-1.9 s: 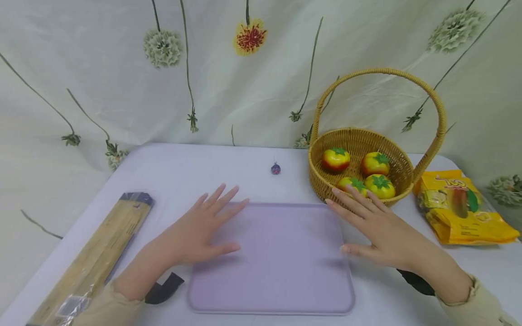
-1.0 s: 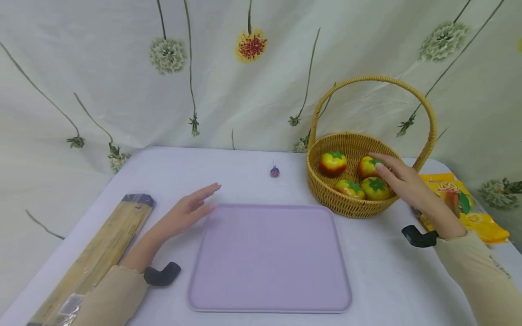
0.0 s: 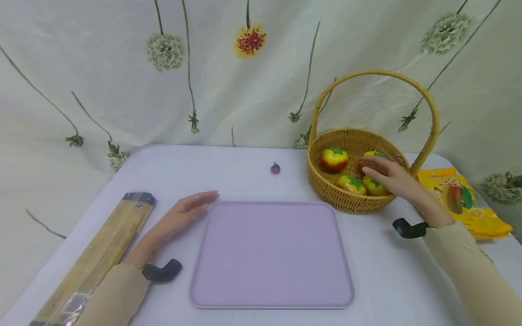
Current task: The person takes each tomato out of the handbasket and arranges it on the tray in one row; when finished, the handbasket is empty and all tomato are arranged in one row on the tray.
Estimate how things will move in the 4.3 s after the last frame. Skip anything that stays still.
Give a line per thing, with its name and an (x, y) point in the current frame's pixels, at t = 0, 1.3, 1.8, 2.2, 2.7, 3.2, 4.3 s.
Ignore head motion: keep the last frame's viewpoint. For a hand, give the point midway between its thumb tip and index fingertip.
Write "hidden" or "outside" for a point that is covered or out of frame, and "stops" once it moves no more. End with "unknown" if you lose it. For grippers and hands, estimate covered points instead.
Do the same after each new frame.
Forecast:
yellow-red tomato: (351, 187) (348, 184) (347, 184) (347, 184) (346, 174) (330, 157) (236, 196)
right hand: (351, 164) (336, 183) (335, 184) (335, 184) (335, 170) (319, 152) (225, 194)

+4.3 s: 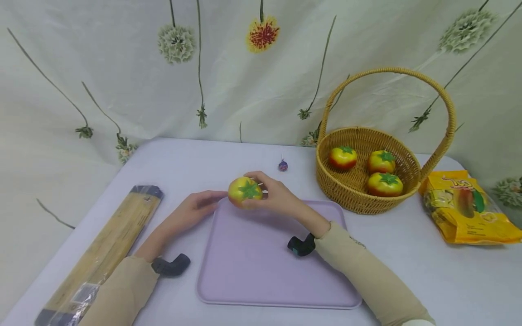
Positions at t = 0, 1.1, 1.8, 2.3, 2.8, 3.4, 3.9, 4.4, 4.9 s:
yellow-red tomato: (245, 193) (235, 205) stops
right hand: (234, 190) (225, 197) (224, 196) (225, 195) (229, 190) (267, 156) (321, 125) (338, 117) (341, 124)

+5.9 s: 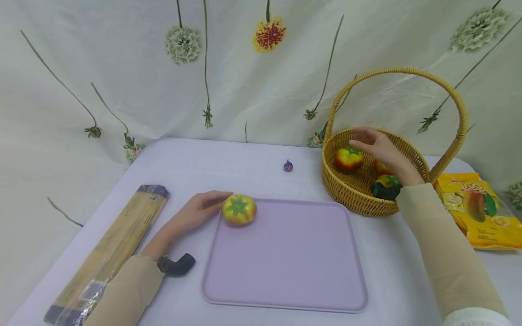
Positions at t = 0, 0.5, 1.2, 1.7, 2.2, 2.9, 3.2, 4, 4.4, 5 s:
yellow-red tomato: (348, 159) (348, 159) (347, 158) (347, 158) (347, 159) (348, 152) (350, 145) (330, 153) (300, 179) (279, 205)
right hand: (340, 137) (335, 147) (334, 153) (334, 156) (333, 157) (335, 149) (337, 142) (318, 149) (289, 177) (268, 203)

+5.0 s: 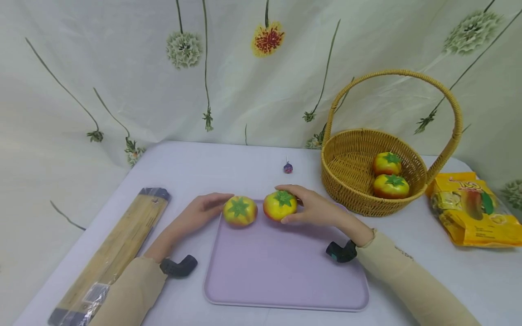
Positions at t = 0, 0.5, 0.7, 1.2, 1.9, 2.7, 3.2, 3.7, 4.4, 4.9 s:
right hand: (268, 204) (265, 209) (265, 208) (265, 207) (273, 200) (315, 169) (359, 159) (377, 158) (384, 162) (380, 167)

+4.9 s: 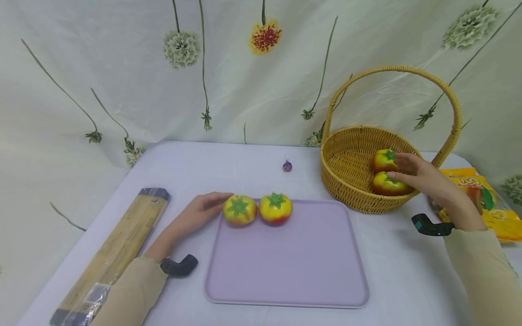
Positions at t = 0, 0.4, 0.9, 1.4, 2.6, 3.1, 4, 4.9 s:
yellow-red tomato: (391, 184) (387, 184) (385, 184) (384, 184) (379, 185) (378, 183) (381, 174) (357, 174)
right hand: (380, 164) (374, 172) (372, 178) (369, 179) (358, 183) (357, 179) (363, 165) (338, 164)

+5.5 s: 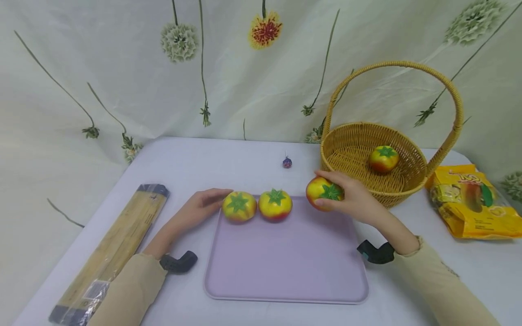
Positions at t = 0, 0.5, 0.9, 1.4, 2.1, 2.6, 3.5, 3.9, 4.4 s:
yellow-red tomato: (324, 194) (316, 203) (312, 206) stops
right hand: (305, 187) (296, 196) (293, 199) (290, 197) (291, 196) (291, 195) (292, 196) (293, 197) (298, 191)

